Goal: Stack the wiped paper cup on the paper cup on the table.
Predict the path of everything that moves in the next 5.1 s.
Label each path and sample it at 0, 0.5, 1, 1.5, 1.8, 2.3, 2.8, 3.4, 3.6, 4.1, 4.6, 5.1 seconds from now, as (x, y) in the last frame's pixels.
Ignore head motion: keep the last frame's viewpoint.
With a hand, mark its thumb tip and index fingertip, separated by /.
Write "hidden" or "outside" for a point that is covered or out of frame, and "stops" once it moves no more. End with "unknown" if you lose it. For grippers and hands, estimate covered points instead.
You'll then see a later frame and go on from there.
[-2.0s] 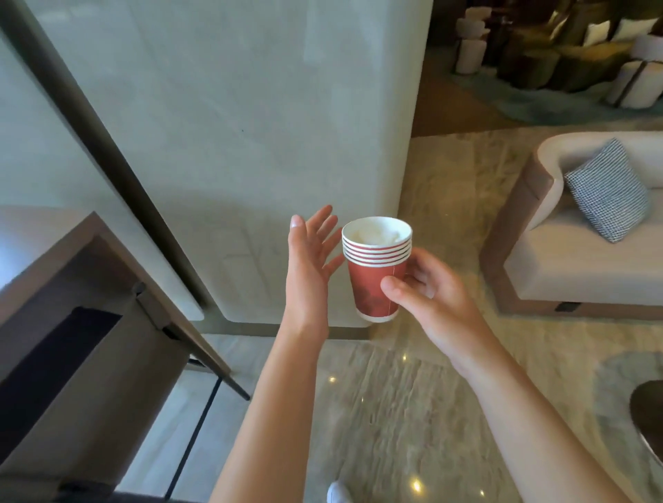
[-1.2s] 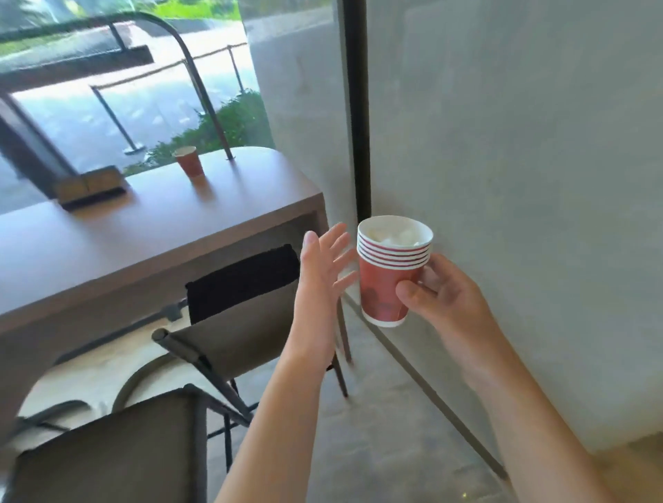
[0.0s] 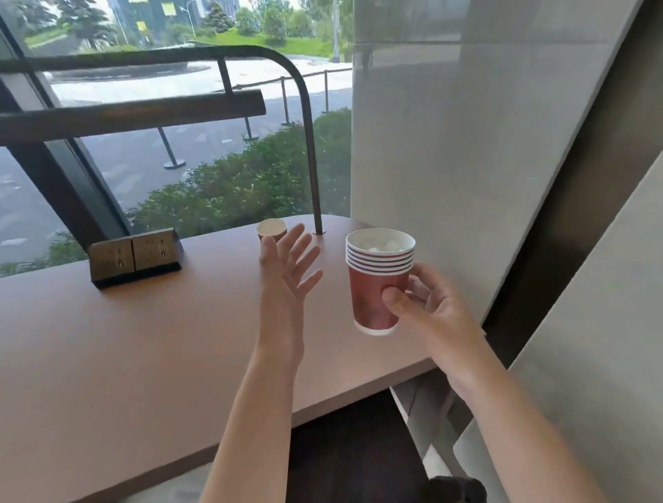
stack of red paper cups: (378, 280) (304, 232) (287, 229) (273, 215) (266, 198) (267, 208) (267, 220) (264, 230) (264, 231) (267, 235) (277, 241) (290, 251)
single red paper cup: (271, 230) (271, 230) (271, 230) (271, 230) (271, 230) (271, 230) (271, 230) (271, 230) (271, 230) (271, 230) (275, 268) (288, 281)
left hand: (268, 234)/(305, 223) (216, 205)/(247, 198) (218, 210)/(240, 202) (210, 223)/(234, 213) (211, 223)/(235, 213) (203, 223)/(229, 211) (200, 224)/(226, 213) (198, 226)/(226, 215) (200, 226)/(227, 215) (203, 227)/(231, 217) (209, 237)/(243, 226) (207, 254)/(247, 239)
right hand: (383, 290)/(381, 262) (306, 237)/(310, 223) (287, 234)/(292, 224) (271, 222)/(281, 210) (260, 209)/(273, 191) (263, 220)/(273, 201) (262, 236)/(273, 217) (255, 242)/(271, 221) (257, 242)/(271, 223) (258, 246)/(275, 225) (269, 250)/(286, 232) (291, 252)/(291, 244)

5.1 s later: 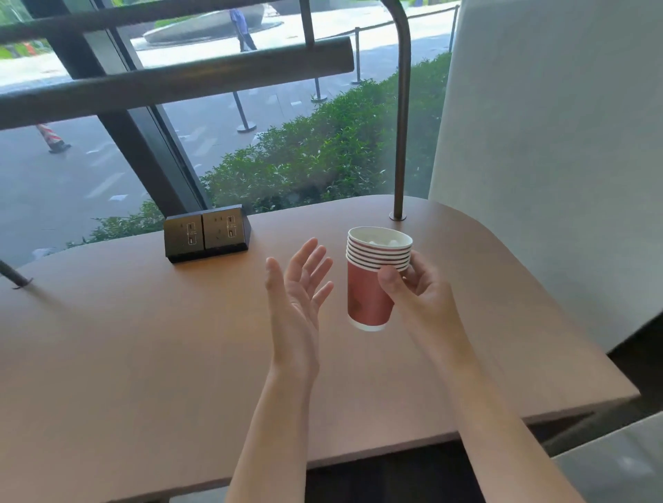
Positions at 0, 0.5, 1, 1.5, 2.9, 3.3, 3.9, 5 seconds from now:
stack of red paper cups: (376, 261) (477, 288) (461, 421) hidden hidden hidden hidden hidden
single red paper cup: (370, 298) (593, 370) outside hidden hidden hidden hidden hidden
left hand: (275, 259)/(322, 238) (342, 281)/(383, 247) outside/(330, 417) unknown
right hand: (379, 265)/(377, 250) (482, 312)/(466, 278) (483, 470)/(446, 412) unknown

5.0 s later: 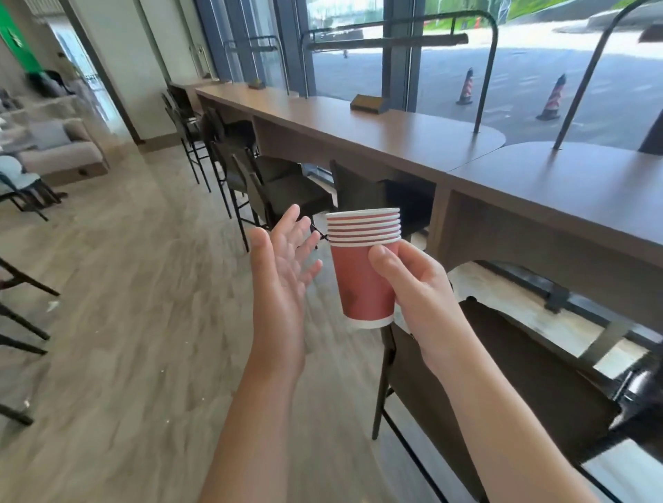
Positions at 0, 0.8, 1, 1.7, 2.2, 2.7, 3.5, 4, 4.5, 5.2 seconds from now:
stack of red paper cups: (364, 246) (306, 150) (292, 144) (277, 109) (292, 111) (310, 103) (236, 106) (170, 109) (157, 110) (152, 97)
single red paper cup: (366, 285) (307, 169) (294, 161) (276, 123) (289, 124) (308, 112) (236, 114) (171, 116) (159, 117) (154, 103)
left hand: (262, 233)/(303, 202) (252, 138)/(272, 137) (241, 137)/(261, 136) (242, 104)/(261, 103) (262, 101)/(283, 102) (288, 93)/(303, 96) (209, 104)/(220, 106) (137, 109)/(149, 110) (132, 108)/(138, 111) (131, 96)/(137, 99)
right hand: (374, 250)/(358, 243) (310, 148)/(302, 150) (296, 144)/(289, 144) (280, 108)/(278, 108) (291, 108)/(294, 111) (310, 99)/(313, 102) (236, 105)/(235, 106) (171, 109)/(170, 111) (157, 109)/(157, 112) (152, 96)/(152, 99)

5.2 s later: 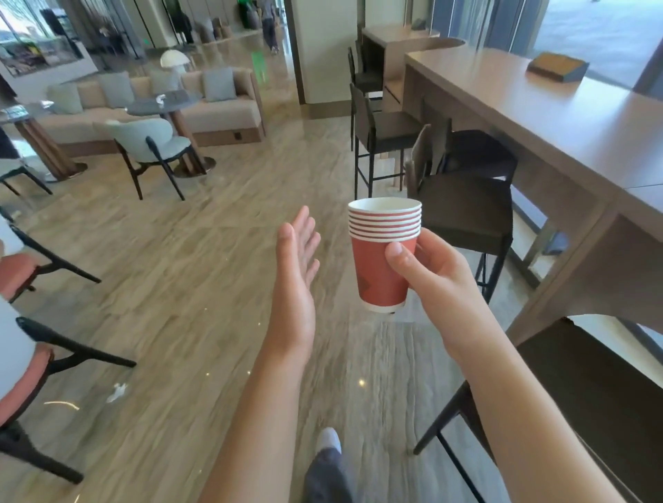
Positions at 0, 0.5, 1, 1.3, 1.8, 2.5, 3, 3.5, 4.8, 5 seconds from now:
stack of red paper cups: (384, 236) (356, 125) (346, 97) (337, 59) (319, 75) (310, 62) (310, 45) (300, 43) (281, 34) (278, 36)
single red paper cup: (381, 277) (349, 151) (341, 116) (334, 77) (318, 88) (309, 71) (310, 53) (300, 50) (282, 39) (278, 41)
left hand: (283, 226)/(308, 202) (299, 103)/(325, 97) (301, 84)/(319, 85) (298, 43)/(308, 47) (289, 63)/(300, 66) (287, 54)/(296, 56) (289, 36)/(294, 39) (280, 37)/(285, 39) (267, 26)/(270, 29) (263, 28)/(266, 32)
right hand: (390, 246)/(378, 233) (357, 132)/(355, 124) (347, 98)/(346, 97) (339, 59)/(336, 59) (320, 75)/(318, 77) (311, 60)/(310, 64) (311, 43)/(309, 48) (301, 41)/(300, 45) (282, 32)/(281, 36) (279, 34)/(277, 38)

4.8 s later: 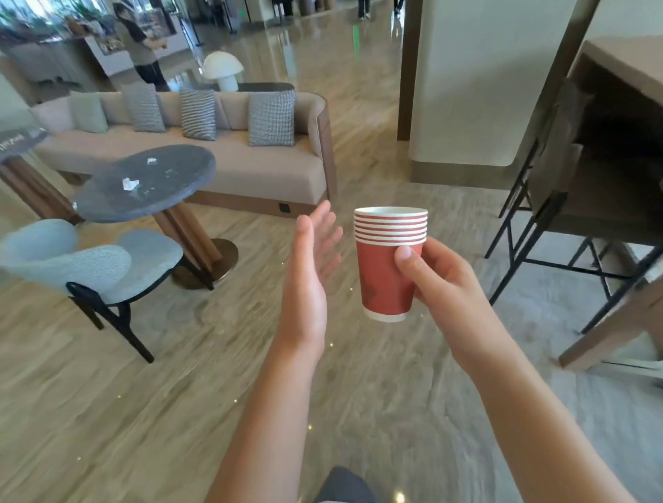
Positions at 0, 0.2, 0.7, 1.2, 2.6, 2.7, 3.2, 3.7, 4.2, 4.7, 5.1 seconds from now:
stack of red paper cups: (390, 244) (369, 201) (378, 114) (438, 66) (528, 8) (517, 9) (471, 2) (421, 14) (392, 6) (368, 13) (358, 3)
single red paper cup: (386, 283) (367, 231) (374, 135) (432, 82) (519, 19) (509, 20) (469, 12) (423, 22) (392, 13) (370, 19) (359, 9)
left hand: (303, 213)/(330, 194) (296, 173)/(317, 165) (334, 89)/(352, 91) (405, 44)/(421, 50) outside outside/(514, 2) outside (406, 2)/(409, 4) outside (352, 8)/(355, 12) outside/(346, 3)
right hand: (401, 250)/(384, 243) (377, 203)/(365, 203) (381, 112)/(377, 117) (440, 63)/(437, 69) (528, 6)/(532, 8) (517, 9)/(518, 11) outside/(470, 5) (424, 12)/(419, 17) (393, 4)/(390, 8) (370, 10)/(367, 14) (360, 1)/(357, 5)

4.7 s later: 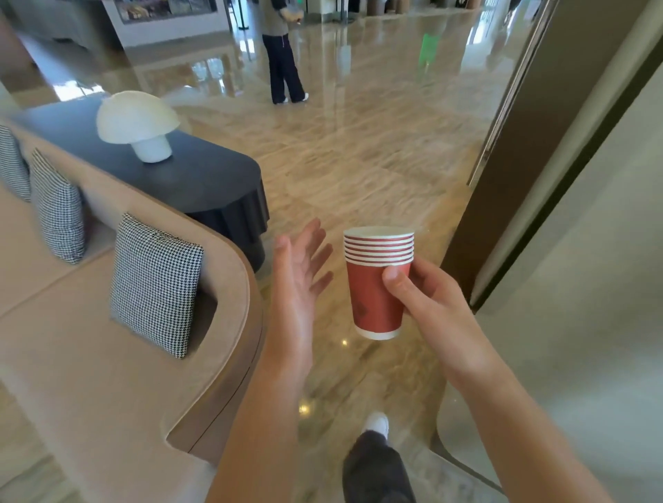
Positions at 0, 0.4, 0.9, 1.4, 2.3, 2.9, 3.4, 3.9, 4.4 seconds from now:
stack of red paper cups: (378, 263) (363, 146) (426, 90) (429, 50) (430, 39) (429, 37) (426, 24) (433, 30) (437, 17)
single red paper cup: (376, 302) (361, 173) (419, 113) (420, 69) (425, 50) (426, 46) (422, 32) (429, 37) (435, 23)
left hand: (283, 237)/(320, 215) (297, 122)/(320, 122) (386, 59)/(401, 65) (394, 26)/(414, 33) (406, 25)/(417, 32) (411, 25)/(420, 35) (409, 13)/(422, 19) (419, 21)/(428, 28) (425, 9)/(432, 15)
right hand: (386, 266)/(371, 254) (369, 145)/(359, 147) (430, 86)/(423, 90) (429, 49)/(430, 50) (432, 35)/(431, 40) (431, 35)/(431, 39) (425, 21)/(426, 26) (434, 28)/(433, 32) (439, 14)/(436, 20)

